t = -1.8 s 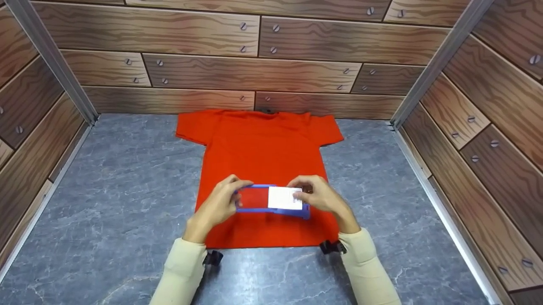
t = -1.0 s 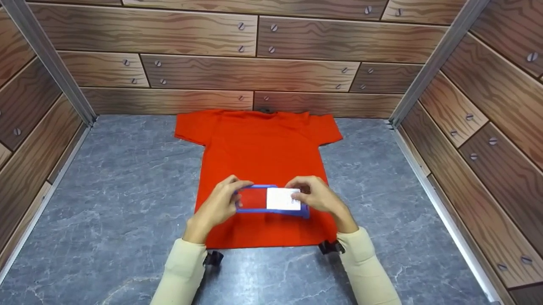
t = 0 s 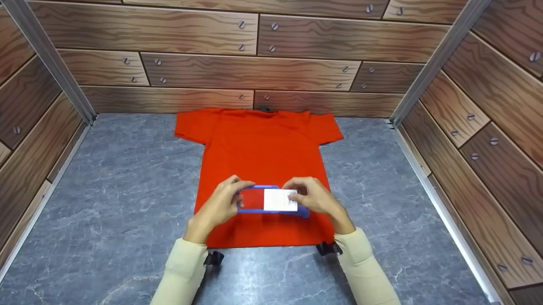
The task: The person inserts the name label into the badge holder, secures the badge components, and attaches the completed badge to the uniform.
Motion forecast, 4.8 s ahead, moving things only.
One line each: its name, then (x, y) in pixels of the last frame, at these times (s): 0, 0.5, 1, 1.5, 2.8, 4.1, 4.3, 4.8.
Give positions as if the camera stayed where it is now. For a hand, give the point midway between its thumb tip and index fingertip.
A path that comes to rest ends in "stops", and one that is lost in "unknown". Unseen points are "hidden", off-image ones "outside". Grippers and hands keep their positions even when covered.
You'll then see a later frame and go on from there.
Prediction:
white printed name label: (281, 200) (278, 200) (275, 201) (274, 201) (271, 202) (265, 205) stops
blue badge holder frame: (257, 199) (259, 200) (261, 201) (262, 201) (264, 203) stops
right hand: (293, 197) (291, 196) (289, 196) (288, 197) (286, 199) stops

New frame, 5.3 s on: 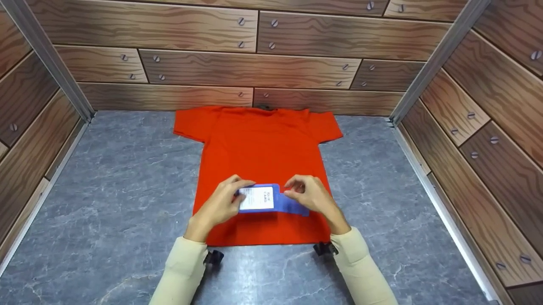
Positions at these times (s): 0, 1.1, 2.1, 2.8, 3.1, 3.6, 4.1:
blue badge back cover: (291, 204) (291, 204) (292, 202) (291, 203) (292, 203) (292, 198) (296, 192)
right hand: (292, 195) (300, 206) (301, 205) (301, 204) (301, 202) (301, 194) (306, 186)

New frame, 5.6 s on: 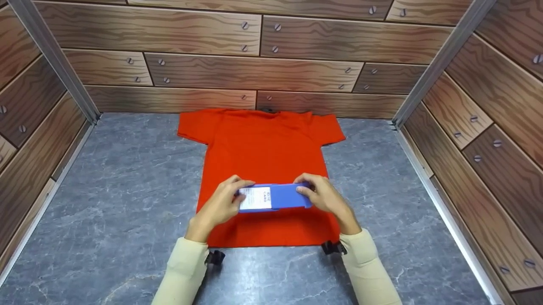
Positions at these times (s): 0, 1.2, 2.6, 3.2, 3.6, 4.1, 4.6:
blue badge back cover: (291, 196) (291, 195) (283, 197) stops

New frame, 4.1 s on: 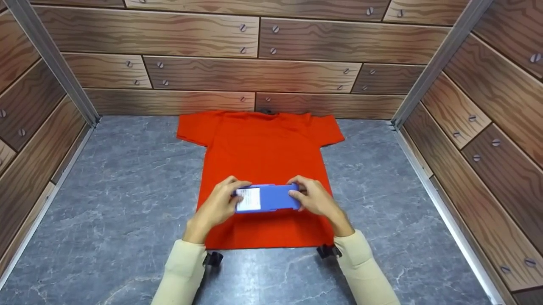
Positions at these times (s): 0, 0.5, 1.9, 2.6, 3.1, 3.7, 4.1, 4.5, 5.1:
blue badge holder frame: (256, 198) (256, 199) (261, 201) (264, 203) stops
blue badge back cover: (280, 197) (279, 198) (273, 201) (271, 203) (270, 204) stops
left hand: (256, 194) (257, 194) (263, 196) (266, 199) stops
right hand: (295, 193) (293, 193) (289, 196) (286, 199) stops

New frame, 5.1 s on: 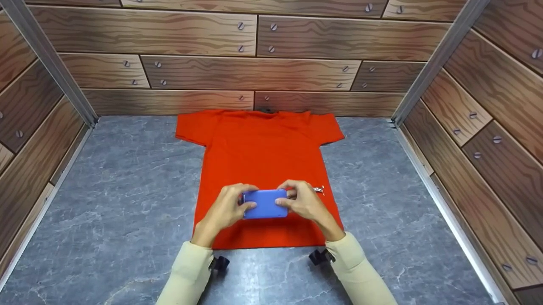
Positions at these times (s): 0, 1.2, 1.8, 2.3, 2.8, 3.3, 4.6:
right hand: (283, 200) (284, 202) (283, 202) (285, 200) (302, 190) (317, 183) (317, 193)

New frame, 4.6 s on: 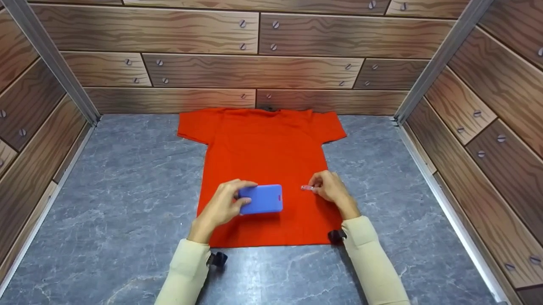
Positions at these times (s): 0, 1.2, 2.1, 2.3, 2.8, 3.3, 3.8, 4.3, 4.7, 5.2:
metal badge clip with clear strap: (312, 188) (304, 191) (295, 195) (295, 196) (292, 198) (291, 197) (290, 198) stops
right hand: (319, 192) (309, 196) (299, 199) (297, 199) (297, 201) stops

